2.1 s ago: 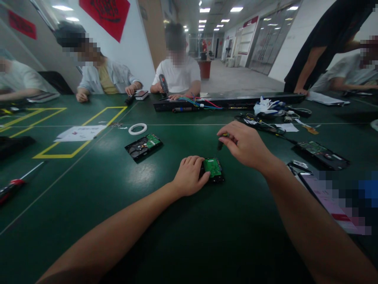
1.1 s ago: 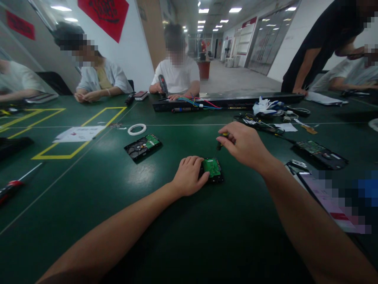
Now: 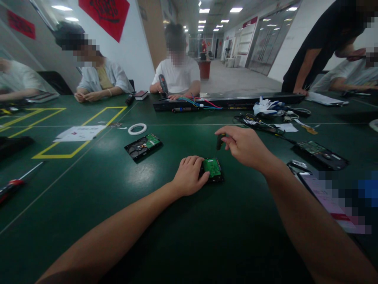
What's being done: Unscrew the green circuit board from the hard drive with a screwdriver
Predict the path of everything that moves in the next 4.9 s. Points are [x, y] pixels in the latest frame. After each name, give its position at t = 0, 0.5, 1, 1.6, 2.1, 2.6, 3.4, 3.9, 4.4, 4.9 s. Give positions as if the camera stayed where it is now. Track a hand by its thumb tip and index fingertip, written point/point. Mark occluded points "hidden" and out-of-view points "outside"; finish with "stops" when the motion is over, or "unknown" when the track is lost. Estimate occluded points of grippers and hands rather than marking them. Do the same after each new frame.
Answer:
right hand: [226, 138]/[215, 135] [217, 140]/[218, 138] [221, 140]/[215, 135] [224, 138]/[215, 139] [221, 138]/[219, 138] [224, 138]/[216, 135] [224, 140]/[212, 137] [220, 139]/[221, 134] stops

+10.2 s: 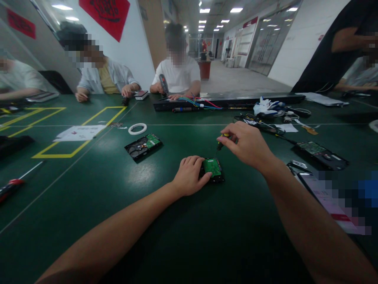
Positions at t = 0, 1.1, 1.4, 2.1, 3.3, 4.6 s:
right hand: [220, 138]/[223, 137] [227, 138]/[214, 134] [222, 137]/[220, 133] [225, 138]/[217, 135] [226, 139]/[214, 134] [221, 137]/[218, 134]

